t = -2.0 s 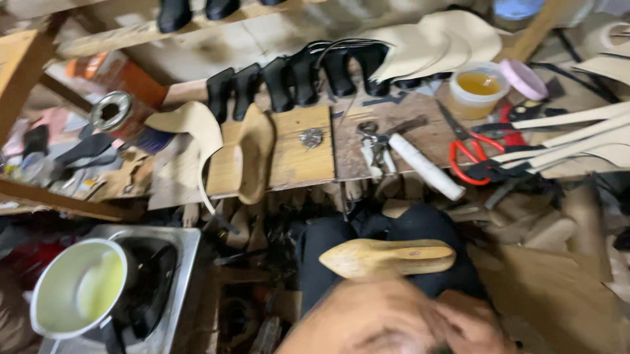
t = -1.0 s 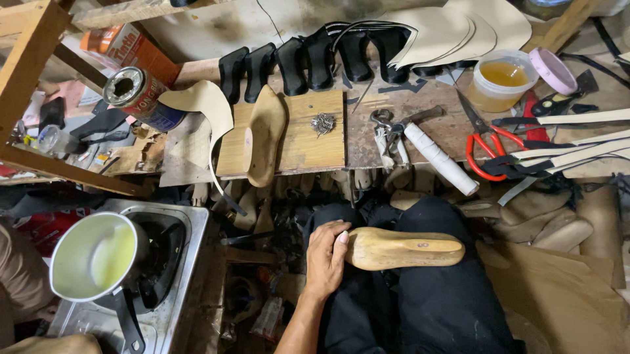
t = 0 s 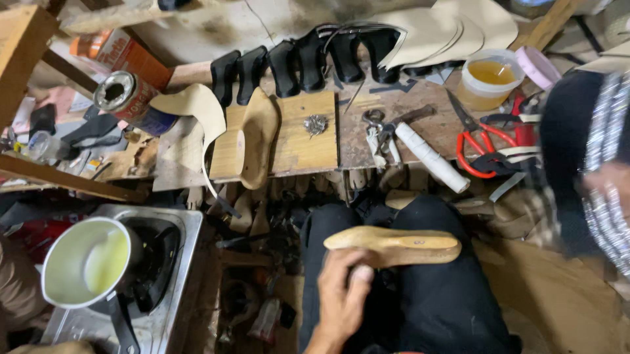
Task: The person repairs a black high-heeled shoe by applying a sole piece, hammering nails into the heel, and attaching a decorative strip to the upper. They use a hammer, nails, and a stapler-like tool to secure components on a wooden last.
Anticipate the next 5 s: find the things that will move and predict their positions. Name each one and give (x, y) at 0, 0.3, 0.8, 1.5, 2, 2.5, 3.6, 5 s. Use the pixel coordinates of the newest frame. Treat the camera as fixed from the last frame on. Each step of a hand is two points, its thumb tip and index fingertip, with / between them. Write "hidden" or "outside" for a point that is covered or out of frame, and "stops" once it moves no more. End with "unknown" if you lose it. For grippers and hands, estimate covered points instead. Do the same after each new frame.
wooden shoe last: (394, 246) (336, 249) (388, 261) (467, 339) (463, 333) (465, 335) (377, 349) outside
black shoe upper with rhinestone strip: (589, 162) (410, 251) (338, 244) (459, 280) (455, 269) (453, 273) (386, 325) (388, 322)
left hand: (365, 270)/(364, 254) (373, 280)/(387, 272) (302, 266)/(319, 249) (419, 272)/(431, 268) (419, 291)/(423, 295) (428, 295)/(436, 303) (381, 317)/(399, 311) (375, 323)/(388, 317)
right hand: (537, 200)/(540, 221) (414, 270)/(431, 267) (425, 282)/(396, 236) (550, 319)/(551, 302) (510, 307)/(503, 302) (503, 315)/(494, 315) outside/(430, 350) outside/(424, 349)

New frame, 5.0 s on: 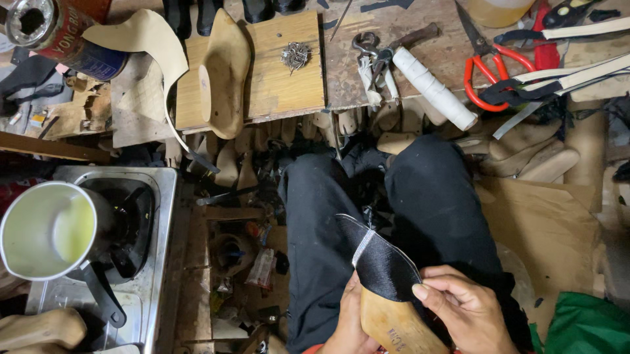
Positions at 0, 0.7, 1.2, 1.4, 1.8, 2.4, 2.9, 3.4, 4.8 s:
wooden shoe last: (394, 321) (395, 321) (392, 327) (394, 330) (395, 328) (374, 218) (373, 227) (374, 236) (371, 247)
black shoe upper with rhinestone strip: (382, 264) (382, 263) (384, 280) (387, 282) (394, 297) (394, 209) (393, 216) (393, 223) (395, 239)
left hand: (370, 266)/(382, 259) (369, 268)/(383, 258) (369, 277)/(392, 270) (371, 274)/(391, 269) (379, 274)/(390, 267) (389, 233)/(378, 224) (378, 246)/(365, 234) (381, 260)/(368, 243) (377, 285)/(373, 270)
right hand: (422, 292)/(418, 286) (424, 293)/(421, 284) (422, 304)/(421, 297) (425, 307)/(424, 288) (433, 319)/(402, 270) (405, 232)/(404, 216) (403, 243)/(400, 220) (397, 254)/(389, 246) (398, 278)/(392, 268)

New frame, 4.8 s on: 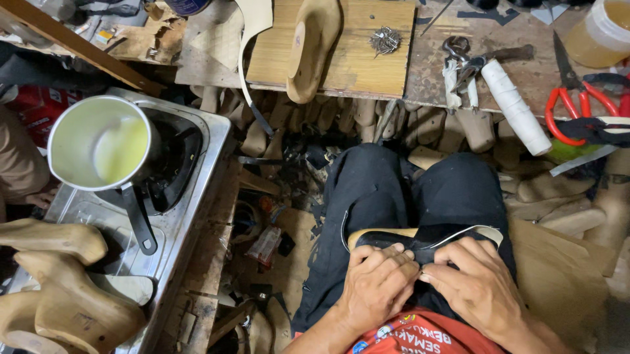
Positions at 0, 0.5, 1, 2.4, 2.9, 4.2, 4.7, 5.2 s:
wooden shoe last: (413, 244) (416, 239) (416, 235) (422, 225) (427, 202) (437, 221) (416, 241) (432, 257)
black shoe upper with rhinestone strip: (441, 243) (442, 236) (443, 233) (462, 227) (462, 201) (440, 203) (418, 224) (435, 243)
hammer with white wrapped handle: (512, 101) (512, 101) (512, 101) (506, 87) (464, 255) (617, 52) stops
left hand: (412, 281)/(416, 265) (416, 260)/(415, 252) (418, 260)/(416, 254) (411, 235)/(386, 207) (402, 200)/(389, 182) (440, 222)/(431, 176) (414, 242)/(404, 198) (406, 218)/(426, 218)
right hand: (432, 280)/(428, 270) (430, 271)/(434, 259) (431, 266)/(435, 254) (495, 93)/(506, 63) (455, 268)/(459, 243) (561, 179)/(565, 139) (481, 234)/(483, 185) (439, 240)/(435, 207)

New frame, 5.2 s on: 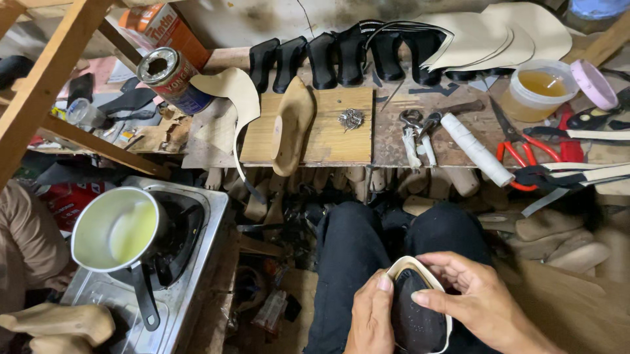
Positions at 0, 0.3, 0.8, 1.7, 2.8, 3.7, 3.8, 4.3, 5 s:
wooden shoe last: (417, 315) (409, 313) (401, 294) (403, 294) (440, 318) (453, 334) (453, 330) (452, 327) (452, 323)
black shoe upper with rhinestone strip: (417, 300) (408, 295) (397, 279) (399, 279) (440, 303) (455, 327) (454, 322) (453, 317) (453, 314)
pincers with white taped handles: (416, 138) (416, 138) (416, 138) (426, 111) (488, 318) (495, 326) (488, 316) (482, 315) (477, 313)
left hand: (383, 278)/(405, 276) (402, 284)/(407, 270) (388, 263)/(392, 254) (392, 264)/(391, 249) (446, 309)/(439, 274) (455, 324)/(455, 287) (452, 316)/(453, 279) (447, 300)/(454, 263) (441, 285)/(449, 267)
right hand: (422, 296)/(416, 262) (417, 287)/(408, 264) (436, 148)/(443, 136) (462, 120)/(455, 94) (517, 349)/(482, 330) (504, 347)/(489, 330) (494, 343)/(485, 329) (486, 333)/(481, 319) (479, 331)/(478, 314)

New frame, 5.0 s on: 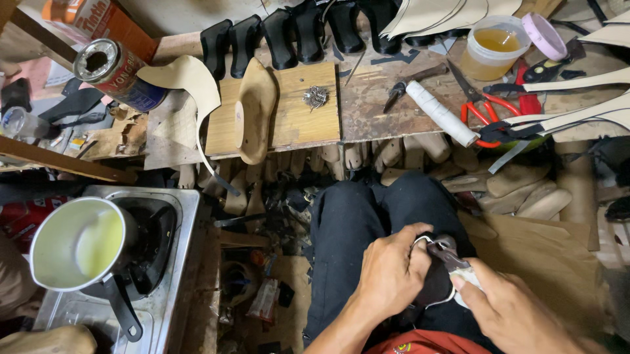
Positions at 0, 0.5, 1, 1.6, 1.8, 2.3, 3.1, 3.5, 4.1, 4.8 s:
wooden shoe last: (433, 281) (428, 286) (417, 286) (410, 277) (407, 270) (384, 251) (412, 289) (425, 319) (426, 330) (424, 317)
black shoe upper with rhinestone strip: (433, 272) (428, 277) (419, 273) (410, 263) (408, 257) (376, 235) (393, 246) (412, 273) (416, 282) (410, 266)
pincers with white taped handles: (457, 268) (462, 269) (446, 271) (437, 251) (496, 286) hidden hidden hidden hidden hidden
left hand: (420, 247)/(426, 228) (426, 231)/(422, 240) (406, 241)/(405, 228) (397, 253)/(398, 218) (391, 250)/(394, 216) (360, 222)/(361, 200) (366, 262)/(372, 253) (376, 279)/(382, 274) (375, 281)/(375, 286) (364, 268)/(432, 279)
right hand: (460, 285)/(458, 269) (462, 285)/(469, 291) (440, 278)/(445, 289) (446, 268)/(449, 262) (445, 286)/(445, 276) (463, 272)/(464, 261) (459, 266)/(448, 246) (454, 269)/(435, 261) (459, 273)/(453, 272) (450, 247)/(437, 250)

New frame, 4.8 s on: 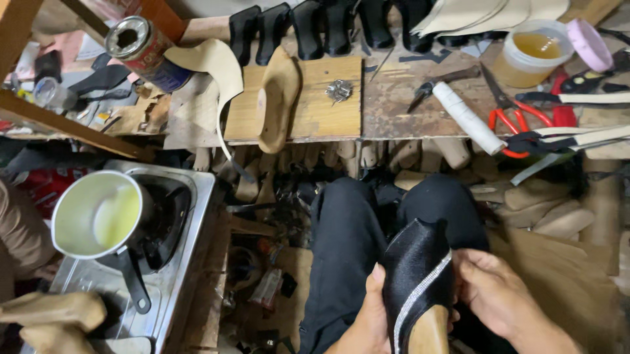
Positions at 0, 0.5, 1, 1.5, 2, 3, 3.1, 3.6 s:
wooden shoe last: (426, 323) (406, 216) (408, 233) (389, 238) (379, 245) (394, 232) (393, 232) (398, 231)
black shoe upper with rhinestone strip: (417, 270) (443, 212) (440, 229) (436, 228) (426, 233) (440, 226) stops
pincers with white taped handles: hidden (428, 328) (473, 294) (450, 246) (461, 242) (459, 239) (467, 242) (465, 224)
left hand: (370, 268)/(439, 286) (439, 250)/(416, 205) (418, 254)/(423, 226) (416, 250)/(421, 233) (422, 255)/(423, 238) (424, 253)/(430, 236) (419, 252)/(428, 233) (420, 246)/(426, 223)
right hand: (460, 256)/(447, 258) (459, 316)/(469, 301) (479, 315)/(484, 262) (454, 260)/(445, 248) (467, 256)/(468, 260) (462, 255)/(464, 244) (464, 251)/(468, 244) (461, 227)/(460, 239)

